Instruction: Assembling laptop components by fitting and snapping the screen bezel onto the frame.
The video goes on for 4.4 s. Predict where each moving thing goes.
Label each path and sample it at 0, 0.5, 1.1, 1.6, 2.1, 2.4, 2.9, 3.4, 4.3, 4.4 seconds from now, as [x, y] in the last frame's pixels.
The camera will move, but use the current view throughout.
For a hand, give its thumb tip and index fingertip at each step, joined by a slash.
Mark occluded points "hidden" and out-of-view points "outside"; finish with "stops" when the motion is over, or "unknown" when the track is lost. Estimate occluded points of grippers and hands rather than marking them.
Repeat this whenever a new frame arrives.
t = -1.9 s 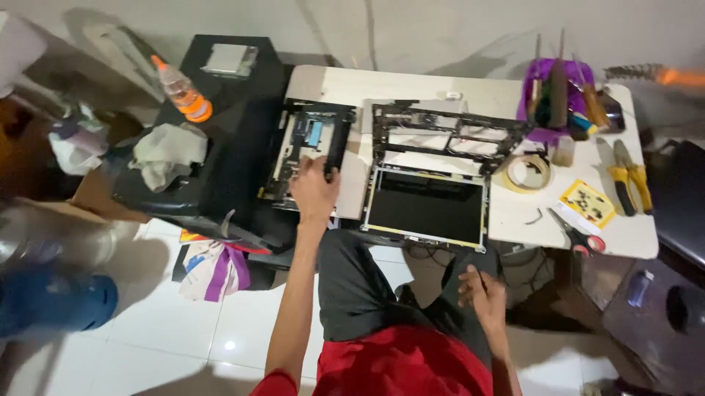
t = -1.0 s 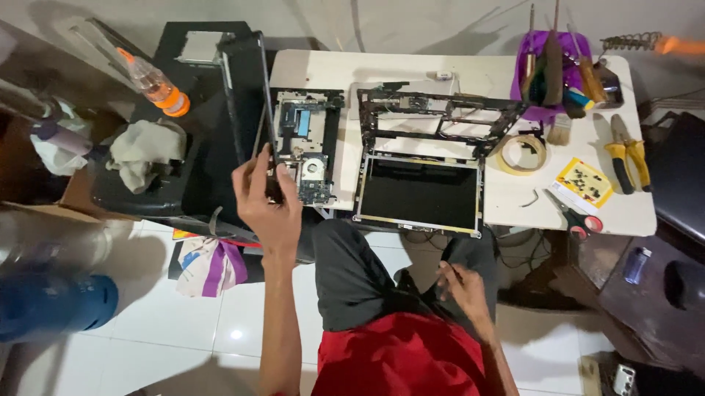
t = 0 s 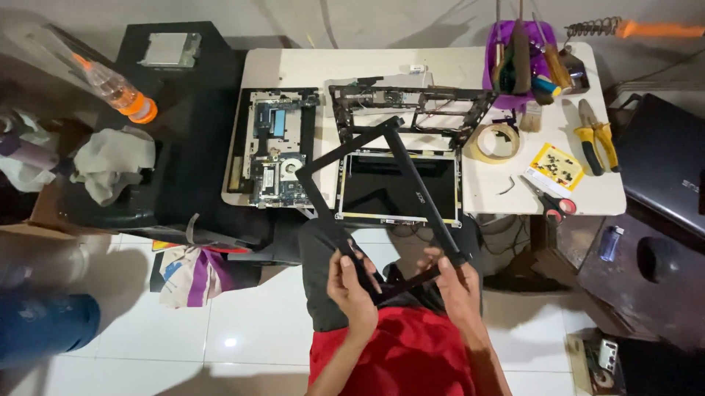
black laptop screen bezel: [382, 211] [400, 222] [464, 231] [448, 232] [407, 208] [402, 196] [405, 190] [405, 186] stops
left hand: [346, 259]/[358, 251] [384, 268]/[385, 261] [348, 195]/[350, 186] [345, 156]/[340, 160] [340, 135]/[336, 136] stops
right hand: [443, 261]/[428, 250] [471, 248]/[476, 236] [533, 229]/[530, 220] [509, 211]/[505, 205] [474, 184]/[470, 183] [461, 172]/[456, 171] [459, 161]/[459, 161] [460, 158]/[461, 158] [454, 155]/[463, 154] [454, 154]/[463, 154]

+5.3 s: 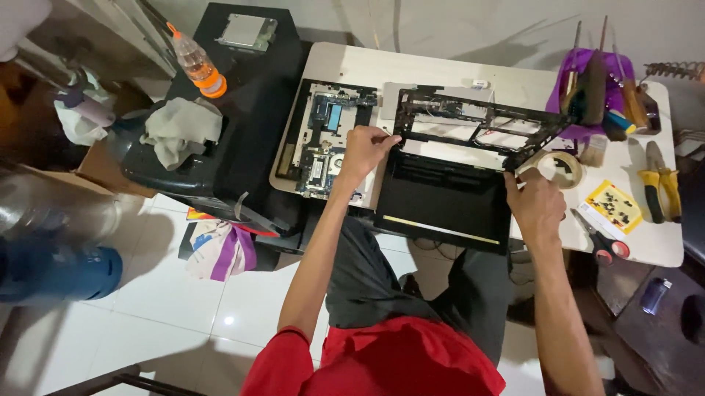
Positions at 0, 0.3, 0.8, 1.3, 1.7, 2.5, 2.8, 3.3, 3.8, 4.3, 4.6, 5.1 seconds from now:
right hand: [510, 177]/[522, 183] [456, 176]/[463, 167] [438, 165]/[440, 156] [439, 165]/[439, 159] [439, 166]/[440, 159] [442, 164]/[440, 159] [439, 165]/[440, 160] [439, 165]/[439, 161] [439, 168]/[440, 158] [510, 174]/[521, 173] stops

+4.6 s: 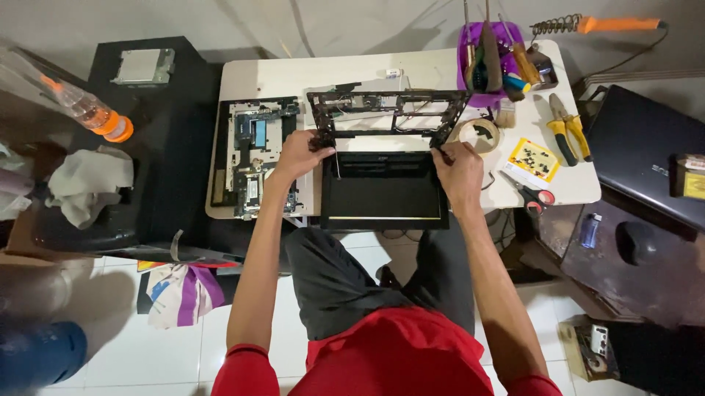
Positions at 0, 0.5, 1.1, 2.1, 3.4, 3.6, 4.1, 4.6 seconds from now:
left hand: [335, 146]/[319, 154] [335, 149]/[319, 139] [330, 150]/[321, 149] [333, 152]/[323, 148] [332, 153]/[319, 150] [331, 151]/[318, 155] [332, 155]/[319, 155] [367, 167]/[373, 159]
right hand: [433, 152]/[443, 150] [435, 151]/[442, 149] [435, 150]/[440, 149] [435, 150]/[443, 149] [434, 149]/[447, 150] [436, 149]/[448, 153] [433, 150]/[448, 152] [444, 203]/[457, 199]

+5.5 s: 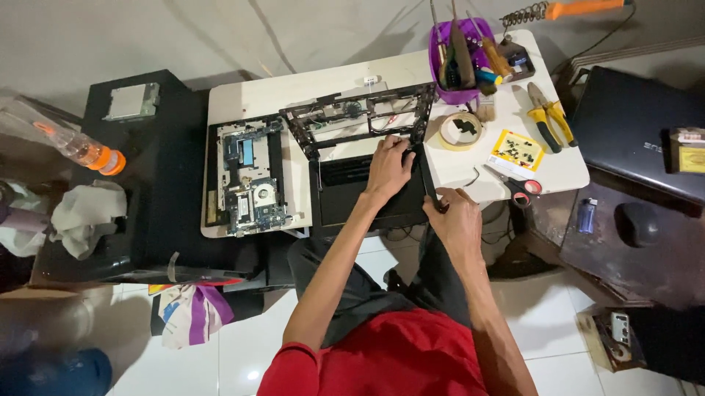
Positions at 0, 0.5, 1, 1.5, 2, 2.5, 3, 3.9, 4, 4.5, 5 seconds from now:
left hand: [413, 153]/[410, 144] [412, 158]/[410, 148] [413, 156]/[412, 148] [413, 157]/[412, 147] [413, 156]/[411, 147] [413, 155]/[412, 146] [412, 154]/[409, 145] [411, 155]/[411, 146] [411, 155]/[410, 148] [398, 161]/[398, 148] [290, 167]/[287, 151]

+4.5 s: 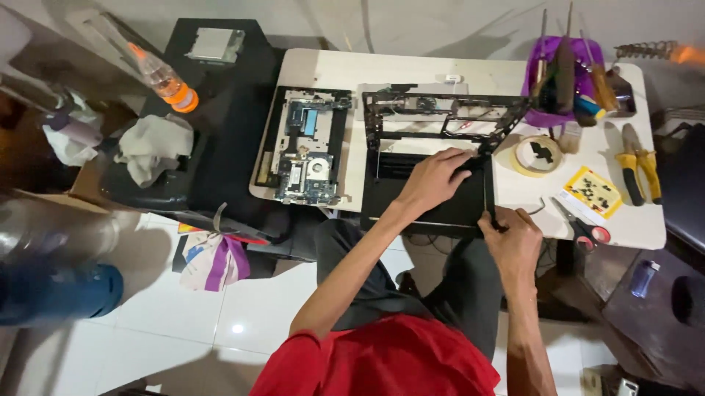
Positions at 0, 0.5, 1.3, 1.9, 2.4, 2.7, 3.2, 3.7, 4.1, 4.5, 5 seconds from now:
black laptop screen bezel: [427, 194] [428, 194] [423, 181] stops
left hand: [469, 172]/[472, 159] [354, 149]/[355, 133] [368, 158]/[365, 149] [372, 150]/[364, 140] [372, 153]/[364, 142] [373, 158]/[367, 146] [372, 158]/[367, 147] [373, 161]/[366, 158] [373, 162]/[365, 159] [372, 161]/[363, 153] [372, 160]/[366, 152]
right hand: [489, 211]/[496, 216] [486, 210]/[498, 210] [403, 151]/[402, 143] stops

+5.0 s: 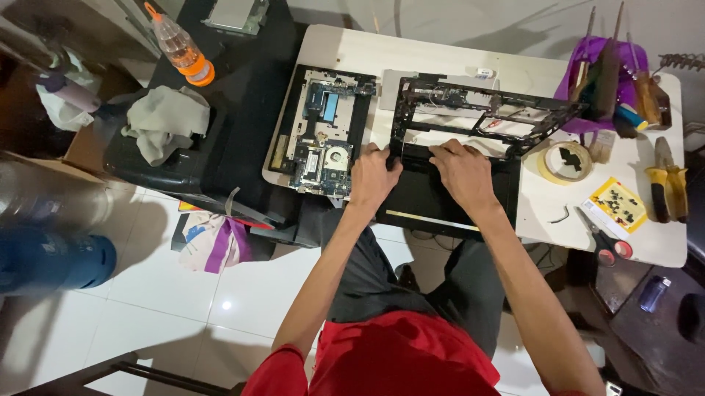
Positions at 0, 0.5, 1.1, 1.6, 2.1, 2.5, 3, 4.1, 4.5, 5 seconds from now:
left hand: [396, 163]/[389, 154] [396, 162]/[390, 151] [398, 158]/[390, 145] [398, 159]/[387, 141] [397, 161]/[390, 148] [396, 160]/[392, 149] [398, 163]/[388, 148] [504, 177]/[503, 168] [502, 176]/[501, 163] [502, 177]/[503, 156]
right hand: [432, 157]/[431, 150] [432, 155]/[432, 149] [435, 157]/[434, 152] [436, 163]/[440, 147] [505, 199]/[519, 195] [508, 198]/[517, 194] [511, 200]/[517, 190] [510, 195]/[517, 189] stops

